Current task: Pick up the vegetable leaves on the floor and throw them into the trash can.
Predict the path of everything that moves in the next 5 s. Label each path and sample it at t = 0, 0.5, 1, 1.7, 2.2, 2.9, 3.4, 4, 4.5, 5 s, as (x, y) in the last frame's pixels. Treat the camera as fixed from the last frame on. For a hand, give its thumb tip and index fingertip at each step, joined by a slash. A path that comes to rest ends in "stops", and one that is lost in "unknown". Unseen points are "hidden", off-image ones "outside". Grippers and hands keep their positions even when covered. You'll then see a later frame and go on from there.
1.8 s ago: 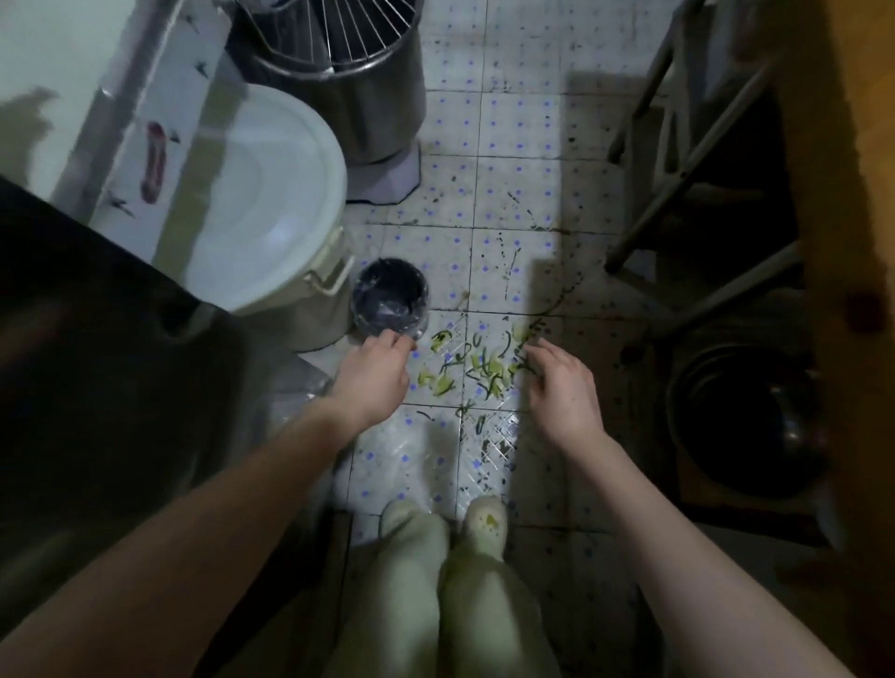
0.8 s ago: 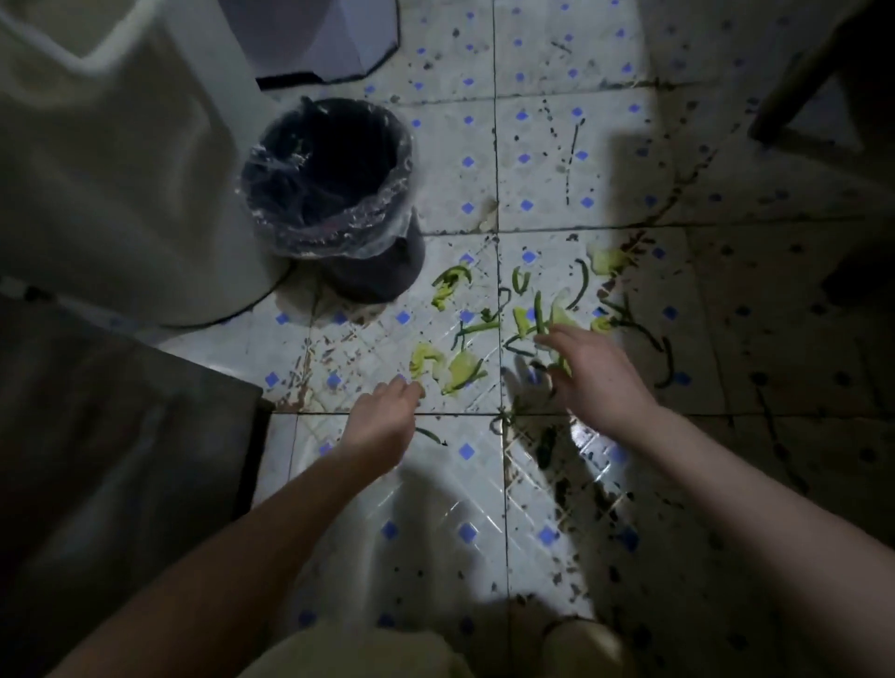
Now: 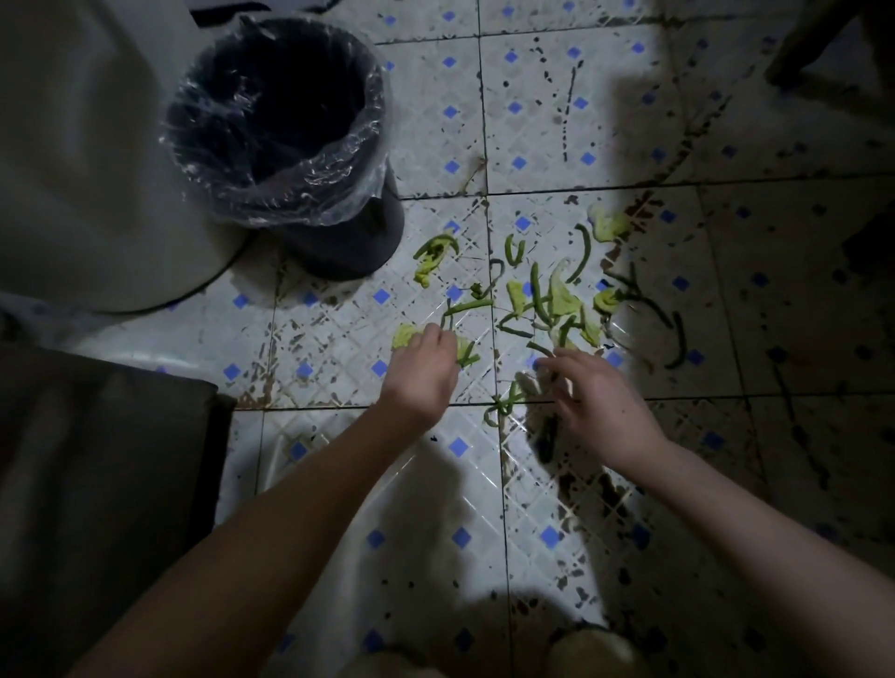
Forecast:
lettuce piece with green strip: (466, 352) (476, 360) (437, 365) (378, 371) (369, 374) (364, 375) (361, 372) hidden hidden (270, 175)
crumpled yellow-green leaf: (406, 337) (406, 337) (406, 337) (406, 337) (406, 337) (402, 333) (396, 358) (419, 316) (378, 155) (297, 83)
left hand: (453, 352)/(451, 337) (440, 370)/(472, 339) (442, 370)/(473, 349) (345, 395)/(375, 370) (335, 396)/(367, 362) (330, 401)/(360, 363) (320, 398)/(357, 364) (301, 345)/(336, 310) (228, 168)/(251, 142) (233, 155)/(249, 107)
right hand: (555, 391)/(538, 361) (594, 412)/(575, 377) (577, 401)/(553, 377) (476, 366)/(468, 351) (442, 357)/(443, 343) (423, 346)/(429, 322) (421, 365)/(410, 342) (455, 305)/(430, 287) (424, 148)/(401, 135) (332, 74)/(323, 57)

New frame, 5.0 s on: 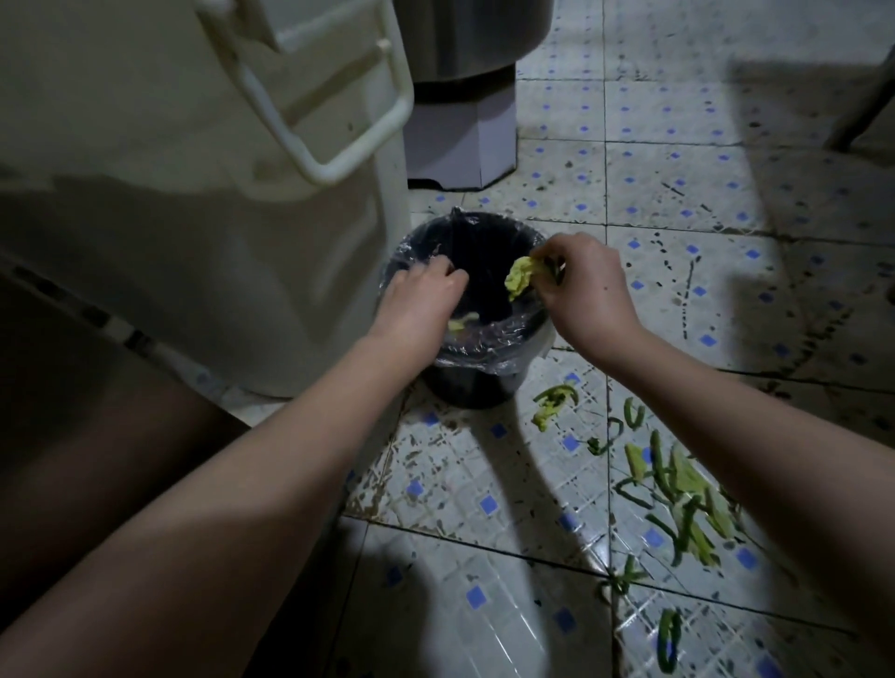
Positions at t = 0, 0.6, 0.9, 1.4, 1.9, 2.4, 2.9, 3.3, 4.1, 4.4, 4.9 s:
leaf scrap with curved green strip: (552, 404) (552, 404) (552, 404) (552, 404) (552, 404) (552, 404) (561, 407) (557, 414) (565, 423) (568, 422) (586, 409)
bunch of short green strips: (633, 414) (633, 414) (633, 414) (633, 414) (633, 414) (633, 414) (599, 446) (617, 452) (646, 454) (649, 453) (663, 407)
left hand: (435, 307)/(457, 274) (425, 316)/(455, 275) (482, 329)/(519, 286) (556, 402)/(596, 372) (549, 409)/(572, 377) (542, 409)/(564, 388) (541, 407)/(562, 390) (534, 417)/(559, 397) (538, 430)/(564, 411) (540, 429)/(564, 411) (542, 423)/(581, 394)
right hand: (537, 267)/(530, 253) (547, 284)/(539, 249) (621, 321)/(612, 286) (704, 408)/(696, 377) (653, 440)/(645, 420) (607, 456)/(615, 407) (603, 452)/(595, 440) (644, 464)/(618, 448) (643, 476)/(637, 472) (661, 482)/(653, 477) (683, 439)/(671, 436)

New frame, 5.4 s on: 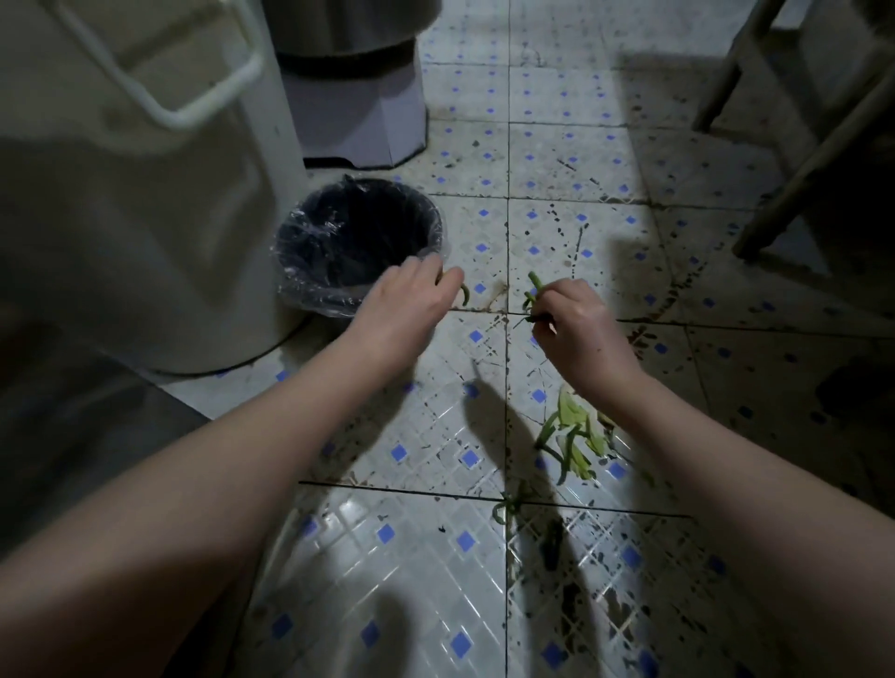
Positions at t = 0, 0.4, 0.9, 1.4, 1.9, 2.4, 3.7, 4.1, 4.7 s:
leaf scrap with curved green strip: (463, 292) (378, 231) (352, 286) (352, 286) hidden hidden hidden hidden hidden
bunch of short green strips: (534, 294) (456, 240) (393, 224) hidden hidden hidden hidden hidden hidden
tangle of green strips: (509, 507) (509, 507) (509, 507) (509, 507) (509, 507) (509, 507) (529, 502) (523, 497) (538, 503)
looped green strip with scraps: (552, 544) (552, 544) (552, 544) (552, 544) (552, 544) (552, 544) (552, 544) (562, 554) (626, 543)
left hand: (414, 298)/(446, 268) (330, 238)/(354, 207) (304, 260)/(327, 221) (291, 282)/(306, 229) (384, 290)/(404, 256) (461, 347)/(495, 307) (504, 501)/(525, 479) (520, 509)/(519, 487) (511, 505)/(537, 490)
right hand: (544, 320)/(538, 316) (474, 267)/(466, 265) (413, 244)/(403, 244) (381, 253)/(385, 249) (505, 296)/(501, 275) (606, 366)/(599, 338) (575, 557)/(532, 517) (576, 550)/(562, 529) (650, 544)/(643, 546)

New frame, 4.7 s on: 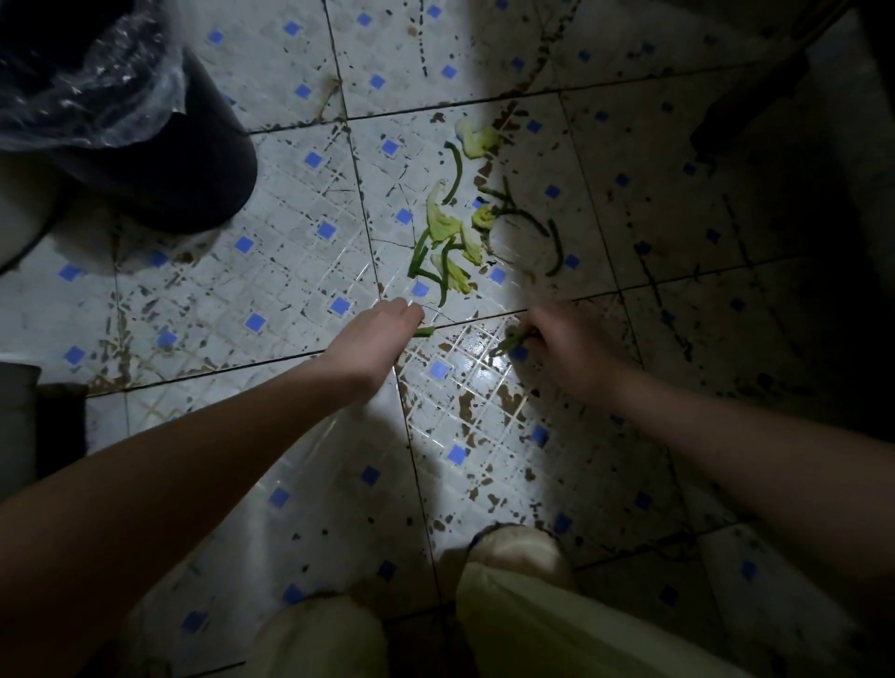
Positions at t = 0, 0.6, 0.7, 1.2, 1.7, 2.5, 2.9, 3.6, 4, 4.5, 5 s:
tangle of green strips: (422, 331) (404, 300) (402, 293) (378, 254) (400, 244) (442, 265) (446, 271) (396, 213) (303, 153) (5, 8) outside
looped green strip with scraps: (510, 343) (479, 320) (471, 308) (445, 264) (446, 262) (493, 257) (493, 255) (484, 218) (403, 153) (195, 69) outside
left hand: (394, 341)/(419, 318) (362, 317)/(388, 301) (363, 313)/(385, 295) (355, 259)/(364, 252) (383, 240)/(387, 245) (437, 275)/(434, 255) (421, 264)/(432, 267) (357, 221)/(375, 209) (221, 160)/(271, 128) outside outside
right hand: (531, 337)/(525, 340) (516, 315)/(490, 303) (502, 303)/(484, 293) (445, 264)/(459, 256) (456, 268)/(465, 268) (500, 273)/(504, 265) (507, 273)/(510, 267) (494, 233)/(498, 225) (422, 166)/(431, 166) (254, 64)/(251, 57) outside

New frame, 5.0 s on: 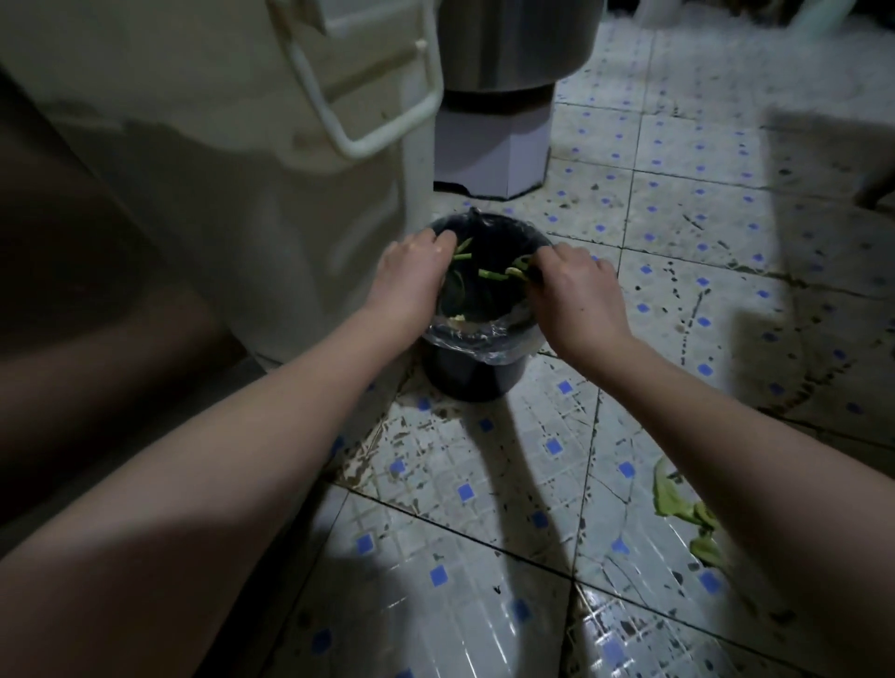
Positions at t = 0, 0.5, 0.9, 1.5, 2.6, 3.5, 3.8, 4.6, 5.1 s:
pointed pale lettuce leaf: (671, 496) (671, 496) (671, 496) (671, 496) (671, 496) (709, 461) (683, 445) (661, 445) (675, 467)
broad pale lettuce leaf with strips: (721, 434) (721, 434) (721, 434) (721, 434) (721, 434) (721, 434) (719, 434) (712, 434) (757, 488)
left hand: (427, 265)/(440, 247) (411, 296)/(433, 248) (440, 301)/(471, 253) (595, 361)/(617, 337) (644, 477)/(686, 467) (667, 452)/(694, 438) (638, 437)/(671, 425) (620, 434)/(655, 420) (646, 459)/(674, 441)
right hand: (539, 278)/(539, 273) (524, 272)/(520, 263) (574, 308)/(558, 289) (757, 442)/(739, 401) (811, 565)/(798, 537) (797, 523)/(789, 501) (748, 471)/(738, 455) (721, 453)/(712, 457) (772, 502)/(768, 491)

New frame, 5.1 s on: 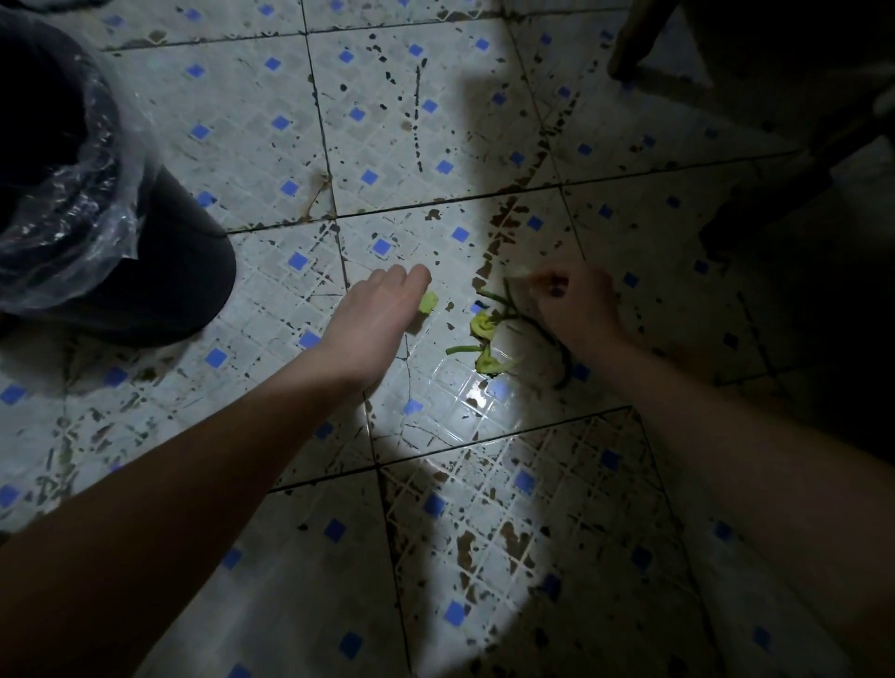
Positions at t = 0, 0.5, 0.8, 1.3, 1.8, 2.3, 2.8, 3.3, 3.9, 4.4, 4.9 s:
pointed pale lettuce leaf: (427, 302) (438, 314) (450, 317) (428, 301) (319, 254) outside hidden hidden hidden hidden hidden
broad pale lettuce leaf with strips: (519, 277) (498, 314) (504, 312) (517, 276) (471, 209) (288, 166) (65, 129) outside hidden hidden hidden
left hand: (397, 308)/(420, 272) (410, 320)/(433, 289) (418, 323)/(443, 294) (397, 313)/(416, 274) (237, 268)/(295, 218) outside outside outside outside (153, 240)/(130, 199) (358, 307)/(377, 264)
right hand: (529, 287)/(524, 277) (509, 321)/(493, 305) (518, 314)/(504, 310) (532, 289)/(519, 278) (481, 215)/(454, 200) (280, 169)/(243, 153) (43, 146)/(9, 137) outside (37, 167)/(14, 138) (404, 254)/(371, 224) (594, 327)/(569, 308)

